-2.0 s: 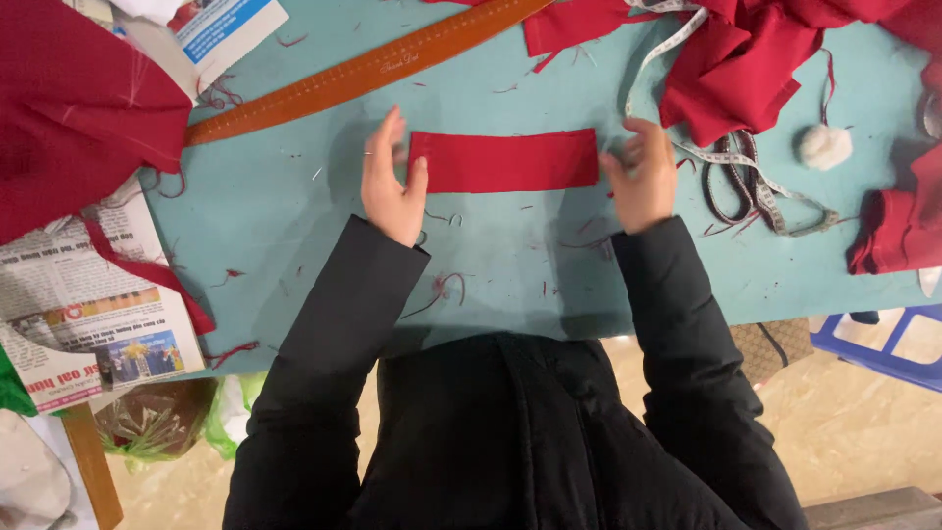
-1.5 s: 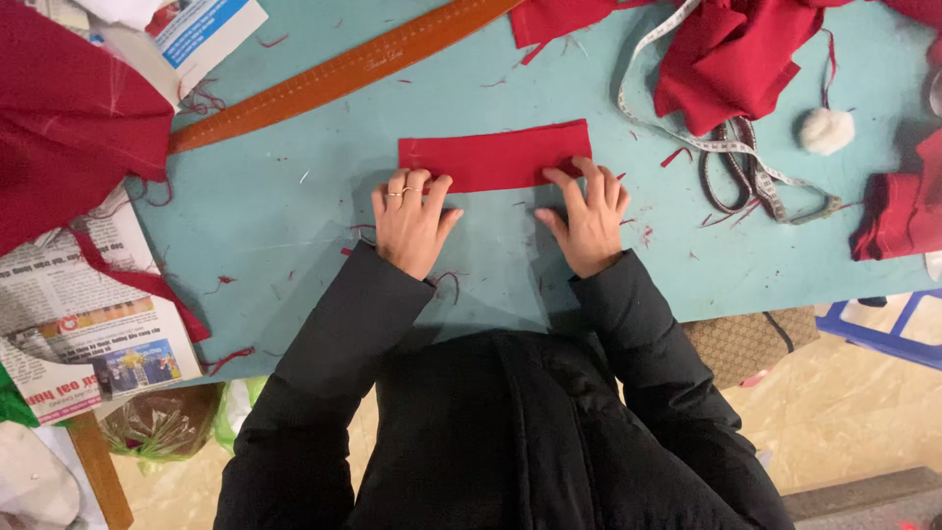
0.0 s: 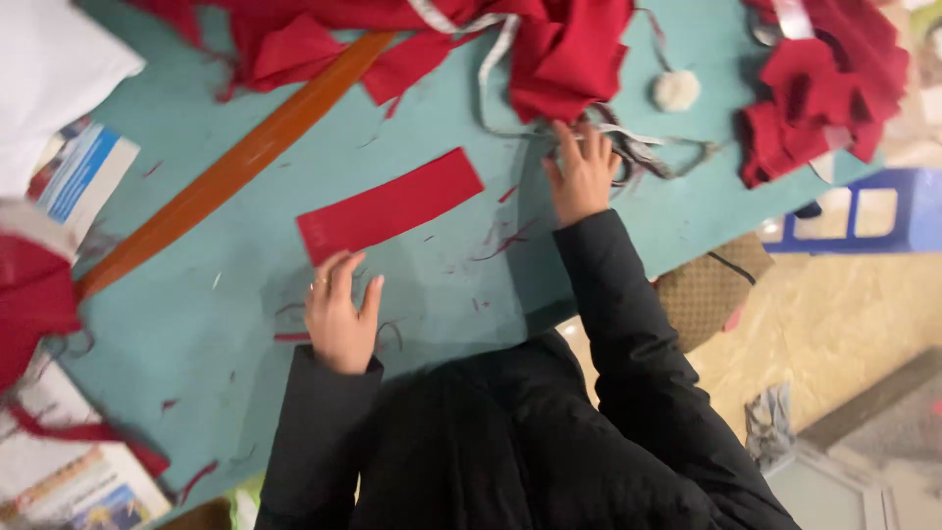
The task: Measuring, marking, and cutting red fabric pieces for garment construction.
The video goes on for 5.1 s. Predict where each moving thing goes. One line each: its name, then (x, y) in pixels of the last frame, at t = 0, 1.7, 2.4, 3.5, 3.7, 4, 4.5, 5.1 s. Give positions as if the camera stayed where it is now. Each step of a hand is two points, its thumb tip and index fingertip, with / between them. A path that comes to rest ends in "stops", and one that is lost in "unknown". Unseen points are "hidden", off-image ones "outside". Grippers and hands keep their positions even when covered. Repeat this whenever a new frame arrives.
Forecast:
long clear plastic ruler: (795, 26) hidden (466, 221) (531, 206) (535, 189) (545, 175) stops
left hand: (378, 276)/(361, 254) (513, 298)/(501, 287) (413, 301)/(380, 284) (425, 277)/(389, 260) stops
right hand: (544, 167)/(555, 129) outside (589, 140)/(628, 137) (584, 143)/(624, 139) (575, 143)/(616, 138) (569, 147)/(606, 139) stops

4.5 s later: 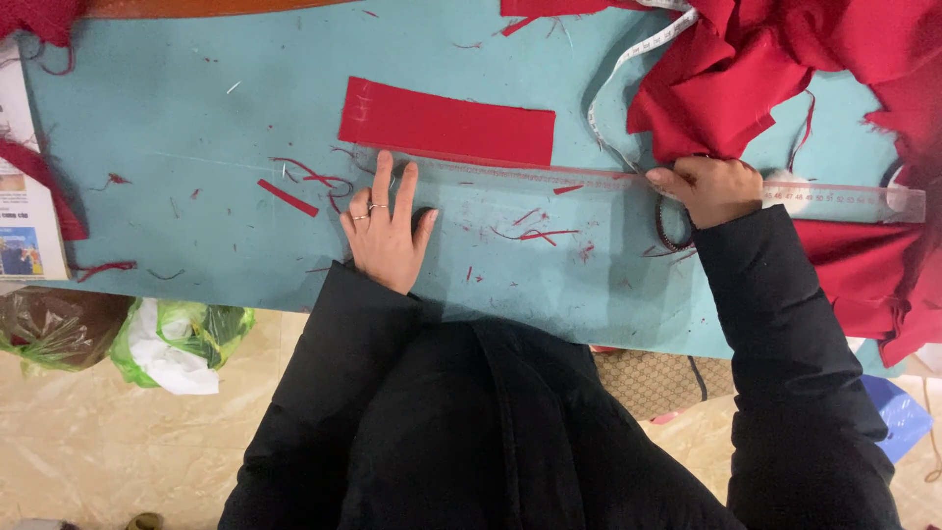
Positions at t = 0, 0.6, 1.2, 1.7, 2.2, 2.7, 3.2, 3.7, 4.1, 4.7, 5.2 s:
long clear plastic ruler: (636, 184) (636, 185) (639, 183) (610, 165) (637, 155) (643, 156) (653, 153) stops
left hand: (434, 206)/(412, 167) (433, 207)/(411, 169) (434, 206)/(412, 169) (446, 185)/(413, 138) (450, 177)/(416, 130) stops
right hand: (650, 172)/(684, 190) (649, 174)/(686, 190) (654, 171)/(688, 188) (675, 155)/(711, 181) (680, 141)/(722, 166) (679, 136)/(713, 157) (671, 140)/(714, 163) (668, 137)/(710, 161) stops

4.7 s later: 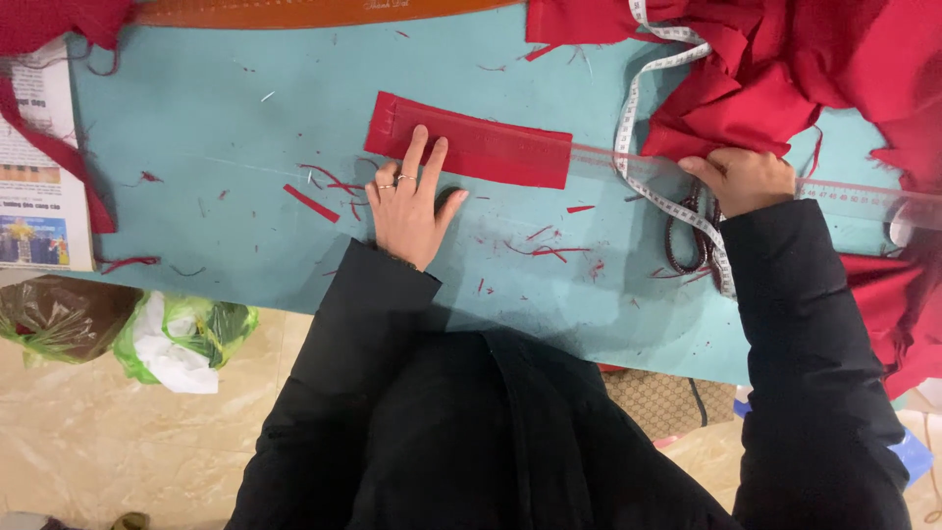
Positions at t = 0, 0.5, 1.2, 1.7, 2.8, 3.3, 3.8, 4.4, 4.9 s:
small red fabric strip: (469, 143) (469, 143) (469, 143) (469, 143) (743, 350) (895, 373) outside stops
long clear plastic ruler: (670, 171) (667, 174) (669, 172) (656, 175) (696, 103) stops
folded red fabric piece: hidden hidden hidden hidden outside outside outside (933, 355) (908, 342)
left hand: (466, 189)/(440, 142) (465, 186)/(442, 144) (465, 187)/(441, 141) (461, 184)/(433, 139) (706, 300)/(711, 295) (649, 256)/(657, 232) (637, 261)/(636, 244) (652, 276)/(655, 260) (643, 291)/(648, 275)
right hand: (682, 159)/(720, 178) (685, 159)/(720, 178) (682, 158)/(717, 179) (698, 160)/(731, 183) (689, 341)/(695, 321) (822, 322)/(819, 324) outside (915, 375)/(934, 366) outside

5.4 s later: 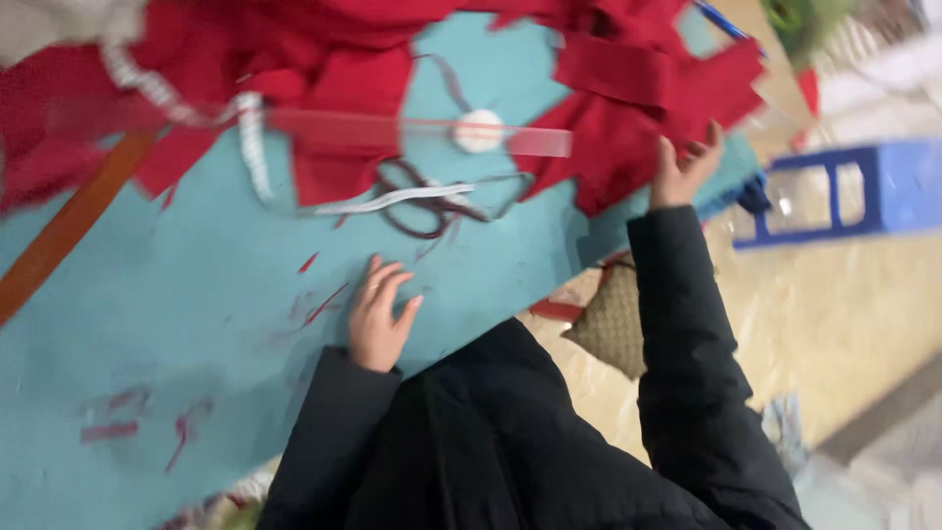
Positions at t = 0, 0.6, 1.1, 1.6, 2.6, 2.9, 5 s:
long red chalk-marked fabric panel: outside outside outside outside outside outside (17, 415)
left hand: (420, 298)/(411, 278) (331, 364)/(314, 351) outside outside outside outside outside
right hand: (656, 136)/(710, 122) (334, 262)/(321, 225) (206, 396)/(182, 366) (177, 399)/(160, 367) (166, 388)/(153, 357) (168, 393)/(161, 359) unknown

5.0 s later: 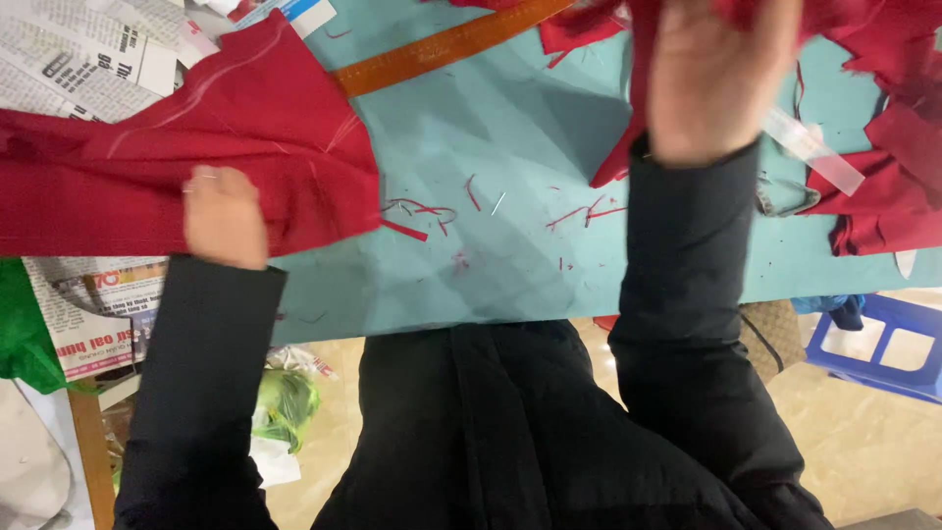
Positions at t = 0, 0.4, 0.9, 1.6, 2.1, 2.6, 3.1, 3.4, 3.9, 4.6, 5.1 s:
long clear plastic ruler: (787, 132) (787, 132) (787, 132) (787, 132) (787, 132) (787, 132) (787, 132) outside outside (607, 182) (553, 217)
red chalk-marked bodice piece: hidden (460, 129) (451, 152) (560, 79) (548, 141) stops
left hand: (255, 192)/(247, 186) (416, 180)/(449, 182) (363, 191)/(359, 187) (440, 113)/(434, 95) (469, 239)/(437, 223) (518, 256)/(499, 226) (579, 273)/(578, 250) (567, 241)/(564, 200) (609, 215)/(600, 190) (585, 180)/(597, 173) (496, 231)/(511, 227)

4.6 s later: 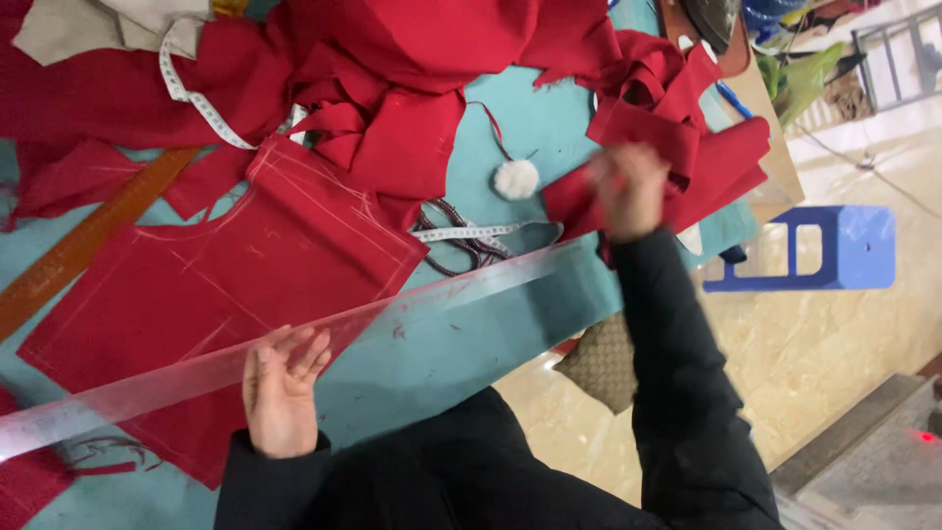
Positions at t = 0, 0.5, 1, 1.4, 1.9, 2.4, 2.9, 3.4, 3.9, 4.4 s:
long clear plastic ruler: (287, 346) (270, 384) (236, 408) (227, 425) (108, 484) (95, 477) (184, 422) (131, 510) (201, 335) (206, 439)
long red chalk-marked fabric panel: (26, 471) (26, 471) (26, 471) (26, 471) (26, 471) (26, 471) outside outside outside outside
small white tailor's chalk: hidden hidden hidden hidden (345, 464) outside outside outside (318, 401) outside
left hand: (263, 353)/(285, 332) (230, 415)/(248, 402) (218, 431)/(240, 419) (219, 435)/(239, 423) (220, 448)/(248, 436) (140, 496)/(137, 460) outside/(3, 474) outside outside outside
right hand: (612, 165)/(610, 163) outside (333, 14)/(340, 22) (423, 75)/(431, 91) (339, 471)/(345, 460) outside outside outside (318, 396)/(323, 400) outside

